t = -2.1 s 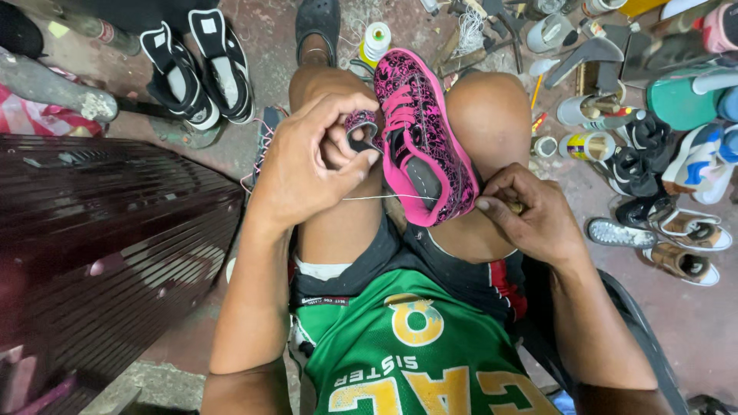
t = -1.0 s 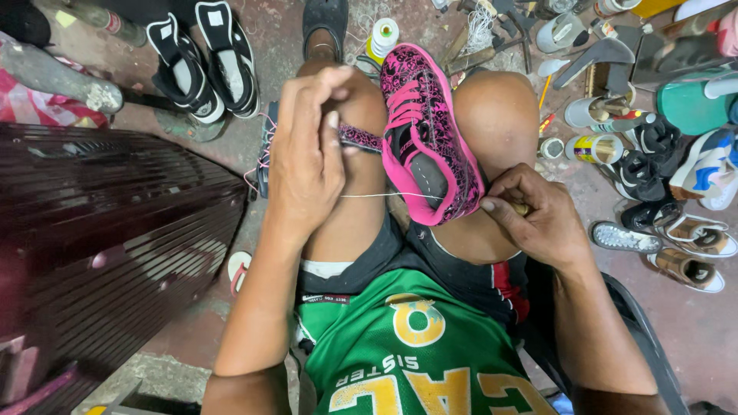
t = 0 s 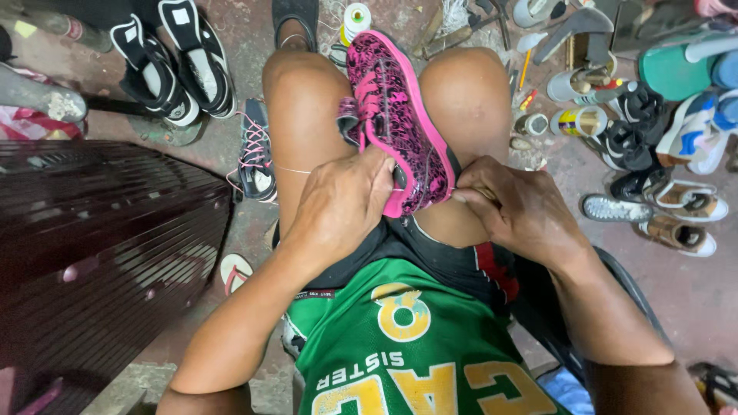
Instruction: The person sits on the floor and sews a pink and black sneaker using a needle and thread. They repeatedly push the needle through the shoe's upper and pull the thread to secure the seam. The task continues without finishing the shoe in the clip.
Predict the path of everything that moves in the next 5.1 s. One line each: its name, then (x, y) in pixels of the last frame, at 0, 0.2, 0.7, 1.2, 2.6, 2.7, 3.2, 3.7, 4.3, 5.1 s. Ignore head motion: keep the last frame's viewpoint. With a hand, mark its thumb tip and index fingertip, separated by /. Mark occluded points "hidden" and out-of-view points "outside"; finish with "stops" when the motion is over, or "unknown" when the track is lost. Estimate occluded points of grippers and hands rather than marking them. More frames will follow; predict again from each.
pink and black sneaker: (401, 122) (393, 126) (394, 134) (400, 133) (402, 129) (399, 129) (395, 130) (395, 128) (395, 138) (398, 144)
sewing awl with brass handle: (487, 198) (474, 197) hidden hidden (511, 238) (525, 238) (660, 134) (564, 178) (449, 230) (493, 251)
white thread: (394, 190) (302, 176) (299, 180) (304, 181) (456, 231) (456, 234) (464, 206) (433, 235) (356, 215) (448, 229)
left hand: (388, 170)/(387, 167) (395, 189)/(376, 195) (395, 202)/(376, 210) (405, 202)/(395, 207) (413, 246)/(441, 201) (429, 250)/(451, 193) (457, 275)/(435, 173) (456, 268)/(434, 170) (334, 219)/(300, 241) (384, 214)/(373, 212)
right hand: (458, 198)/(468, 184) (454, 199)/(465, 189) (450, 210)/(460, 200) (456, 204)/(475, 186) (476, 248)/(475, 239) (483, 244)/(488, 236) (632, 134)/(639, 130) (489, 239)/(484, 220) (401, 233)/(433, 198) (462, 270)/(476, 182)

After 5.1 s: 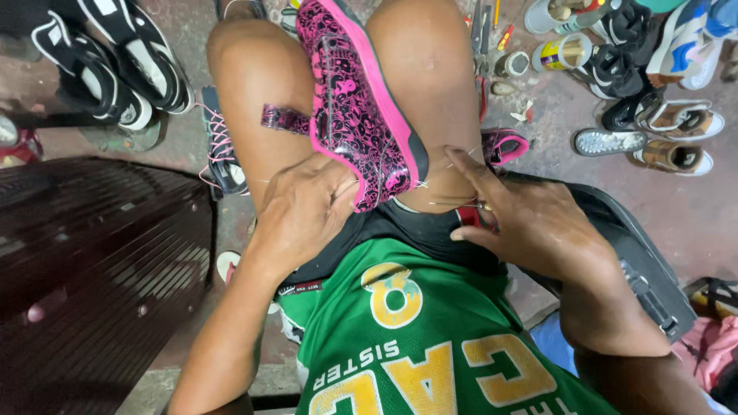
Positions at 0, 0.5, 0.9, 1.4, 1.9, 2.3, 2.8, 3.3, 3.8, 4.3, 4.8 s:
pink and black sneaker: (357, 106) (359, 105) (360, 103) (346, 83) (363, 91) (357, 75) (356, 82) (359, 86) (352, 80) (364, 85) (356, 73)
sewing awl with brass handle: (480, 206) (503, 185) (451, 184) (413, 158) (454, 173) (486, 185) (481, 191) (429, 162) (412, 157) (450, 165) (461, 140)
white thread: (427, 191) (446, 179) (280, 181) (266, 175) (278, 175) (277, 168) (277, 171) (283, 175) (278, 165) (301, 175) (323, 185)
left hand: (356, 187)/(344, 187) (361, 189)/(348, 193) (375, 195)/(364, 194) (369, 175)/(345, 190) (390, 178)/(360, 178) (380, 157)/(364, 150) (379, 161)/(367, 150) (379, 147)/(370, 137) (358, 134)/(362, 131) (322, 152)/(336, 150) (301, 197)/(294, 197)
right hand: (450, 232)/(452, 134) (463, 182)/(474, 180) (418, 172)/(432, 182) (383, 134)/(405, 155) (551, 103)/(522, 106) (462, 174)/(444, 154) (459, 177)/(437, 156) (454, 180)/(438, 161) (424, 156)/(430, 154) (425, 162)/(441, 156) (431, 148)/(440, 143)

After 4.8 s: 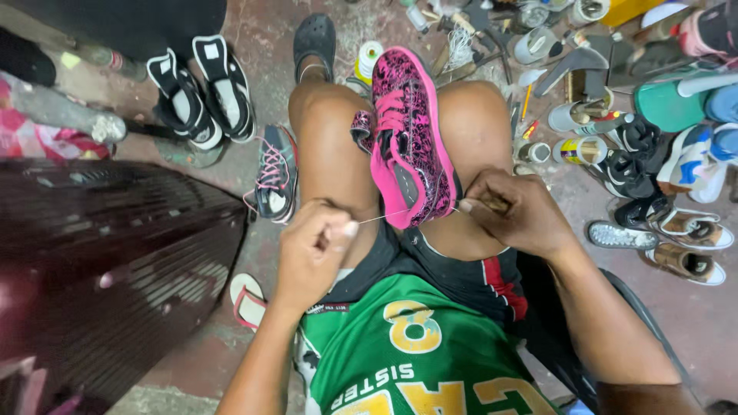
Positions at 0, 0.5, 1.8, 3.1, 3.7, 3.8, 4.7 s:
pink and black sneaker: (413, 138) (406, 140) (412, 154) (411, 151) (430, 151) (427, 153) (422, 150)
sewing awl with brass handle: (490, 204) (472, 207) (485, 221) (478, 215) (520, 232) (521, 237) (477, 254)
white thread: (375, 218) (320, 189) (331, 196) (335, 197) (464, 232) (466, 229) (436, 246)
left hand: (356, 224)/(349, 224) (402, 197)/(400, 196) (407, 219)/(402, 224) (410, 227)/(393, 233) (450, 251)/(437, 233) (466, 255)/(458, 233) (464, 278)/(455, 192)
right hand: (464, 207)/(472, 204) (469, 211)/(465, 204) (467, 224)/(475, 213) (476, 218)/(500, 206) (489, 233)/(529, 234) (484, 233)/(523, 235) (457, 254)/(460, 242)

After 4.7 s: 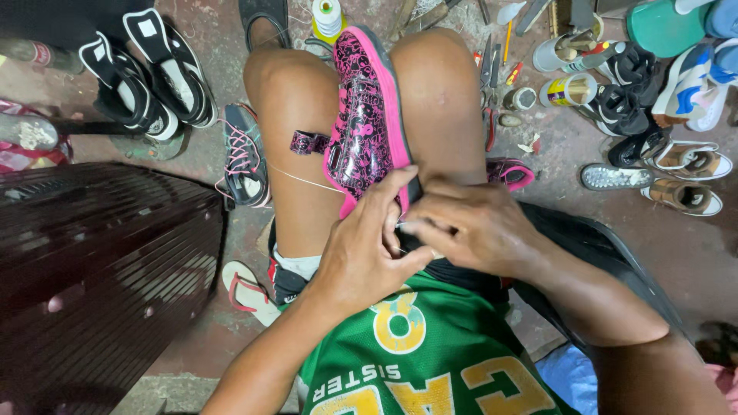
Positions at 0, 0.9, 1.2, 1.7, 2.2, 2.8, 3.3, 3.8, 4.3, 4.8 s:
sewing awl with brass handle: (444, 228) (454, 237) (441, 231) (435, 218) (456, 220) (437, 213) (412, 196) (520, 137) (473, 217) (457, 212)
white thread: (399, 225) (418, 232) (280, 189) (321, 210) (422, 197) (460, 174) (447, 161) (280, 203) (458, 173) (289, 204)
left hand: (431, 256)/(411, 165) (381, 237)/(378, 205) (343, 225)/(327, 229) (275, 211)/(271, 199) (361, 214)/(346, 220) (368, 220)/(360, 225) (372, 202)/(365, 205) (385, 208)/(354, 210) (374, 192)/(359, 191) (377, 189)/(357, 189)
right hand: (424, 230)/(425, 218) (461, 229)/(449, 206) (403, 262)/(426, 198) (390, 226)/(413, 187) (418, 245)/(435, 167) (404, 208)/(419, 214) (385, 180)/(400, 193) (525, 148)/(508, 152) (450, 202)/(434, 184) (448, 205)/(427, 183)

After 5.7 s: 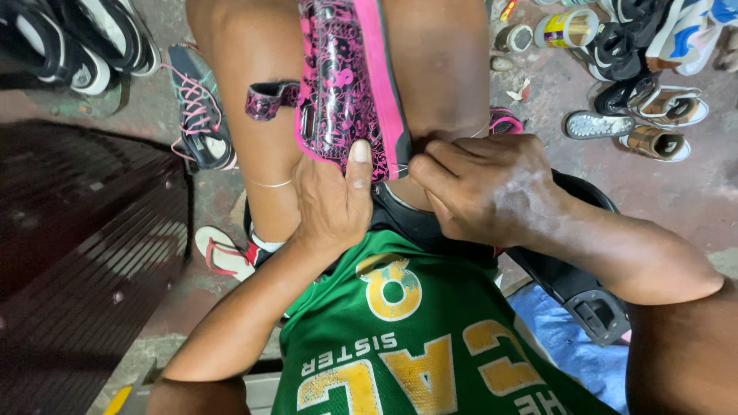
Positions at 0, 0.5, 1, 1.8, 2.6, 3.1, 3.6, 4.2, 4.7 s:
pink and black sneaker: (348, 83) (347, 83) (360, 75) (354, 84) (359, 121) (368, 120) (373, 123) (364, 115) (364, 103)
sewing awl with brass handle: (407, 168) (441, 155) (472, 144) (427, 163) (424, 182) (437, 181) (446, 189) (458, 199) (452, 209)
white thread: (272, 184) (273, 189) (342, 188) (251, 162) (262, 175) (274, 176) (441, 184) (420, 196) (294, 177)
left hand: (363, 149)/(355, 127) (355, 152)/(349, 132) (323, 212)/(310, 192) (352, 168)/(342, 173) (354, 196)/(358, 188) (368, 201)/(356, 194) (366, 208)/(341, 199) (386, 215)/(385, 186) (440, 233)/(406, 143)
right hand: (432, 173)/(424, 165) (411, 169)/(420, 160) (439, 155)/(447, 149) (433, 171)/(431, 160) (437, 190)/(430, 177) (435, 190)/(453, 173) (477, 182)/(529, 178) (433, 217)/(437, 188) (427, 204)/(431, 189)

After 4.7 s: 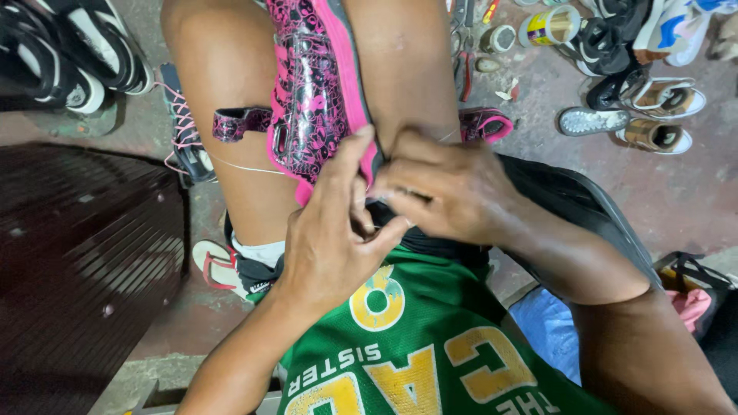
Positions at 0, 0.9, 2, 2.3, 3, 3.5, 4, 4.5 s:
pink and black sneaker: (317, 92) (313, 98) (325, 108) (325, 115) (321, 107) stops
sewing awl with brass handle: (417, 197) (445, 201) (450, 188) (433, 190) (419, 157) (443, 133) (449, 201) (436, 203)
white thread: (251, 169) (398, 191) (394, 175) (391, 188) (438, 121) (355, 178) (395, 200) (391, 201)
left hand: (407, 223)/(359, 129) (300, 216)/(300, 191) (323, 194)/(313, 190) (319, 193)/(298, 202) (322, 190)/(294, 212) (311, 188)/(301, 185) (342, 187)/(330, 174) (343, 185)/(332, 170)
right hand: (393, 194)/(394, 178) (434, 199)/(426, 169) (404, 219)/(411, 132) (400, 196)/(414, 185) (404, 164)/(416, 183) (432, 138)/(431, 156) (423, 192)/(407, 173) (416, 192)/(393, 172)

